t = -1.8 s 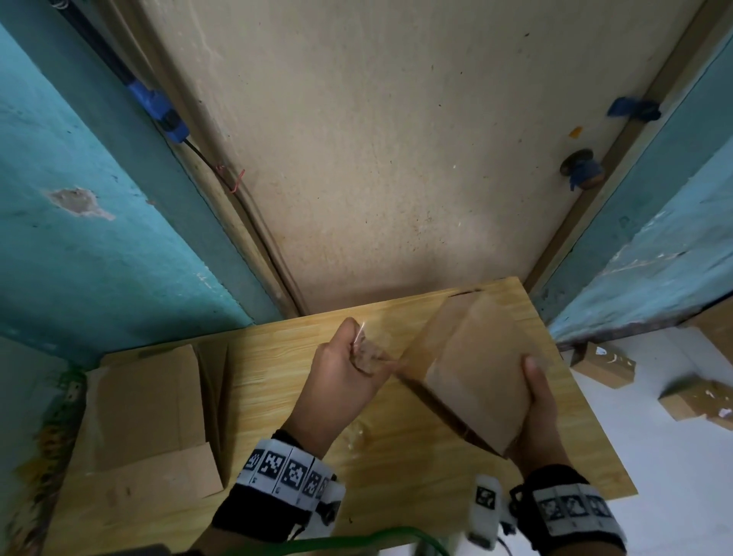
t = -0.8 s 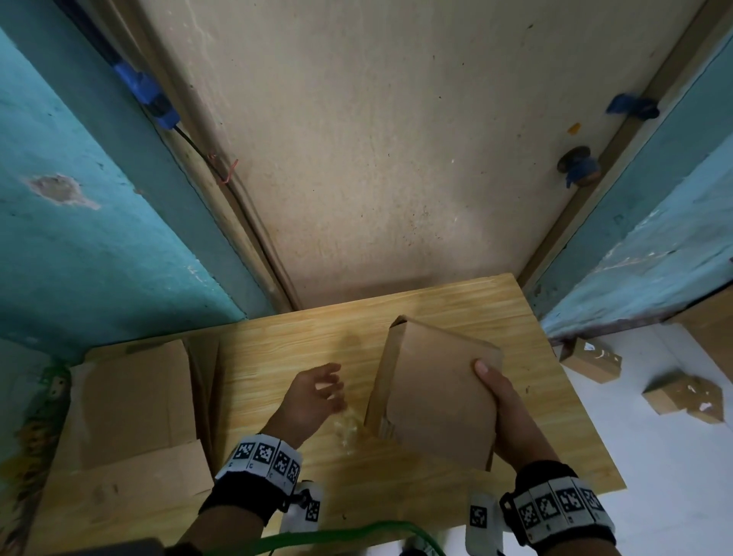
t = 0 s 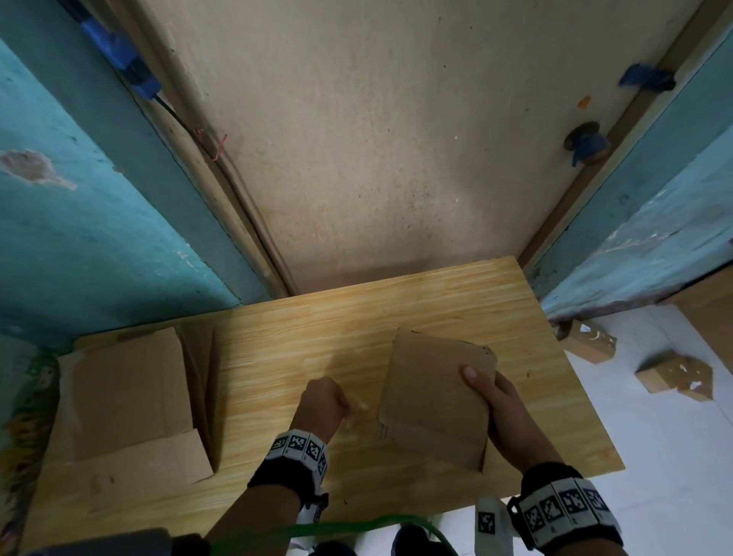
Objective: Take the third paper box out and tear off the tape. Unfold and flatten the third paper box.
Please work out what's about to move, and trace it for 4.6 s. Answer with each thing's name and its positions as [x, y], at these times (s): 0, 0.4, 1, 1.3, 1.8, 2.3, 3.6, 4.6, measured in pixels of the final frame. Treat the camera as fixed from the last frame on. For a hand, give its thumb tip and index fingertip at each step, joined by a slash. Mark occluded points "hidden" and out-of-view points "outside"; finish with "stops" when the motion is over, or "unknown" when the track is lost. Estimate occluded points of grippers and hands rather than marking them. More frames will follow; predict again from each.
small brown cardboard box: [436, 395] [420, 400] [386, 394] [376, 387] [372, 397] [359, 427] [374, 385] [350, 354]
left hand: [344, 408]/[348, 411] [342, 414]/[340, 414] [338, 335]/[346, 353] [352, 354]/[336, 348] [348, 378]/[321, 361] [360, 373]/[364, 355] [335, 365]/[336, 346] [295, 382]/[306, 367]
right hand: [470, 369]/[458, 358] [449, 369]/[444, 358] [407, 388]/[416, 350] [382, 398]/[400, 336] [391, 386]/[416, 339] [385, 439]/[364, 384] [417, 360]/[407, 343] [393, 348]/[386, 337]

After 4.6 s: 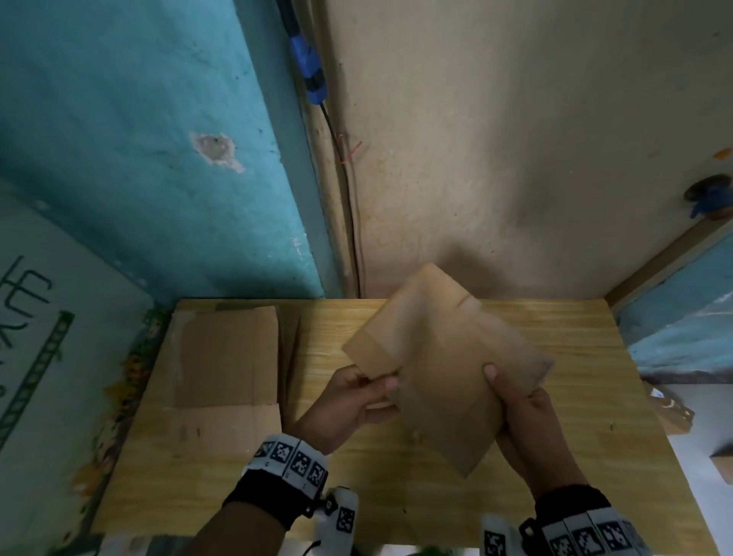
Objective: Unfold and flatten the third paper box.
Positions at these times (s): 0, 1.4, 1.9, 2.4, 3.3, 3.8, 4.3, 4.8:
small brown cardboard box: [447, 365] [290, 387] [232, 383] [232, 368] [256, 351] [274, 367] [297, 379] [298, 382]
stack of flattened cardboard boxes: [229, 378] [229, 378] [229, 378] [229, 378] [250, 371] [281, 382] [304, 389] [304, 392]
left hand: [394, 380]/[400, 368] [239, 351]/[254, 363] [199, 377]/[207, 375] [198, 370]/[199, 377] [205, 357]/[204, 329] [243, 358]/[241, 341] [287, 373]/[270, 343] [318, 419]/[278, 354]
right hand: [492, 368]/[482, 356] [325, 352]/[324, 364] [270, 367]/[283, 363] [272, 358]/[279, 357] [289, 351]/[304, 339] [305, 368]/[323, 334] [317, 394]/[336, 345] [312, 407]/[325, 360]

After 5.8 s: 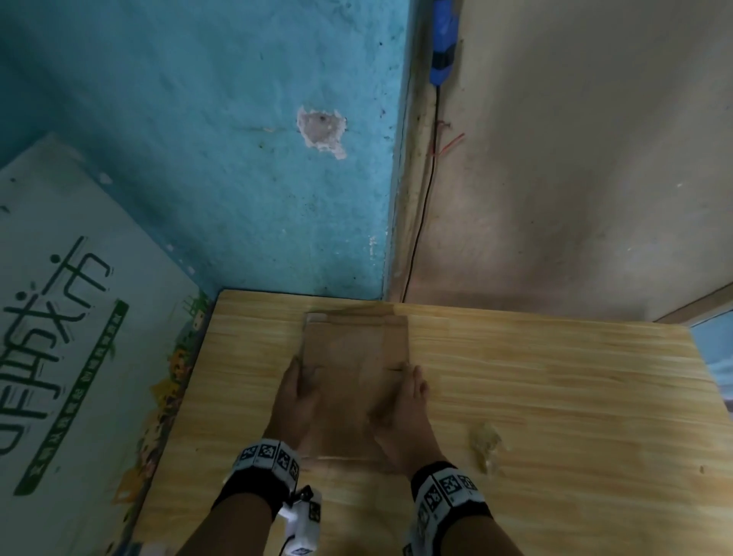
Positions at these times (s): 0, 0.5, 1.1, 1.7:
left hand: [318, 382]/[300, 356] [311, 376]/[298, 358] [333, 438]/[326, 397] [335, 423]/[328, 371]
right hand: [368, 416]/[408, 366] [372, 406]/[406, 363] [375, 422]/[373, 393] [382, 448]/[386, 383]

